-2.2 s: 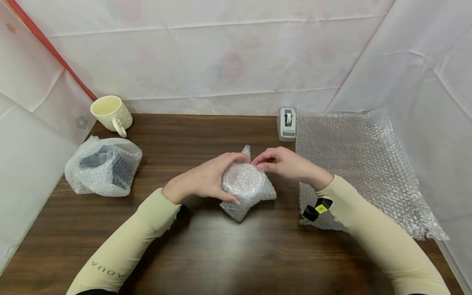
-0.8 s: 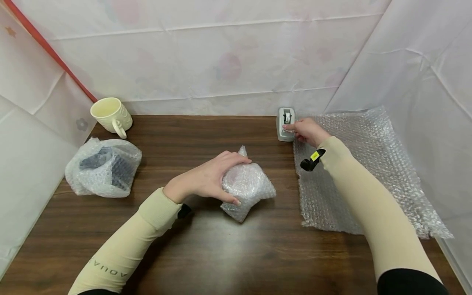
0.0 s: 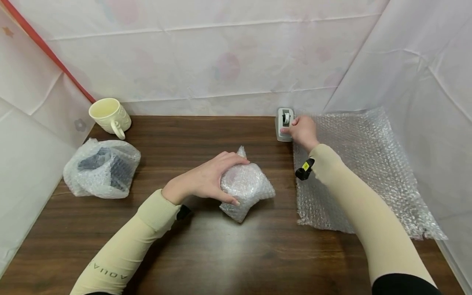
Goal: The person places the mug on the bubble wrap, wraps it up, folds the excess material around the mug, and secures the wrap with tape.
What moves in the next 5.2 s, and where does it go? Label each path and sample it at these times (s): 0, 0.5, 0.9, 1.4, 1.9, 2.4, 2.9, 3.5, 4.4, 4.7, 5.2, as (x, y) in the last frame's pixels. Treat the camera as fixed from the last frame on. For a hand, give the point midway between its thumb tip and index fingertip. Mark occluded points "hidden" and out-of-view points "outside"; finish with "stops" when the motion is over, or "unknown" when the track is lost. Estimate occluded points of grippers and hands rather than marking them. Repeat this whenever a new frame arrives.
piece of clear tape: hidden hidden hidden hidden hidden (285, 144) (279, 147) (266, 167) (260, 177) (258, 176) (254, 175)
right hand: (281, 129) (279, 130) (281, 137) (283, 143) (280, 141) (278, 144) (272, 148) (260, 171) (251, 170) (252, 176) (260, 180)

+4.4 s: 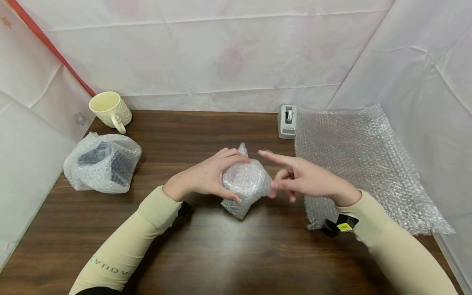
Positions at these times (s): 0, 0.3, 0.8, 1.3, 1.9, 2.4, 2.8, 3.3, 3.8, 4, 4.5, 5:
piece of clear tape: (268, 175) (267, 174) (263, 173) (262, 175) (258, 176) (259, 178) (257, 174) (254, 172) (242, 164) stops
left hand: (240, 181) (240, 181) (240, 182) (240, 182) (241, 182) (240, 181) (240, 181) (241, 181) (239, 180) (236, 178) (229, 166) (233, 170)
right hand: (259, 169) (261, 174) (270, 178) (270, 184) (261, 181) (253, 170) (256, 174) (255, 173) (236, 166) (235, 166) (233, 169) (237, 167)

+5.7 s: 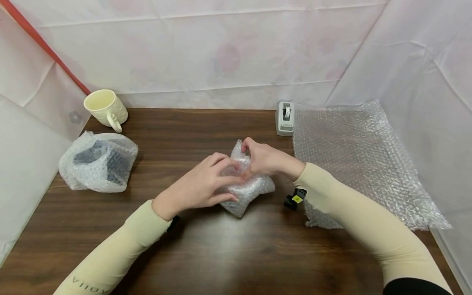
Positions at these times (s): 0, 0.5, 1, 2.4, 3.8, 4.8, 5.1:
piece of clear tape: (243, 166) (242, 162) (241, 161) (233, 158) (235, 152) hidden hidden
right hand: (235, 166) (236, 159) (236, 162) (230, 159) (230, 151) (233, 156) (248, 161)

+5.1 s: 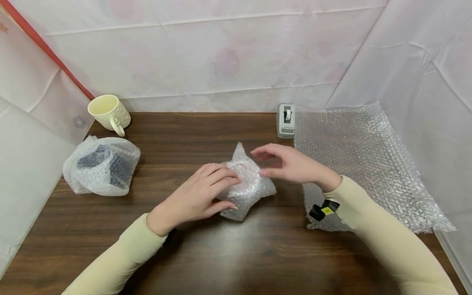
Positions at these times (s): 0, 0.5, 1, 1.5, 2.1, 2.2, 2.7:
bubble-wrapped pink mug: (245, 183) (236, 179) (208, 175) (186, 169) (158, 161) (154, 160) (149, 159)
left hand: (232, 196) (234, 207) (223, 196) (202, 183) (172, 169) (169, 167) (164, 166)
right hand: (249, 164) (242, 181) (223, 188) (239, 183) (311, 169) (322, 173) (340, 185)

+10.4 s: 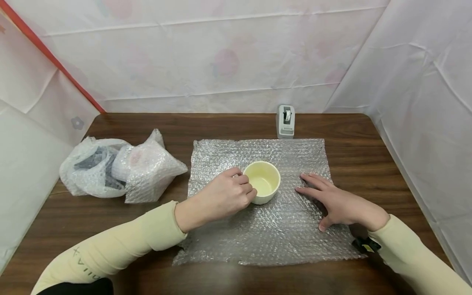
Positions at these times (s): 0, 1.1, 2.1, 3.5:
left hand: (242, 194) (240, 186) (217, 203) (195, 233)
right hand: (302, 209) (325, 168) (306, 190) (269, 193)

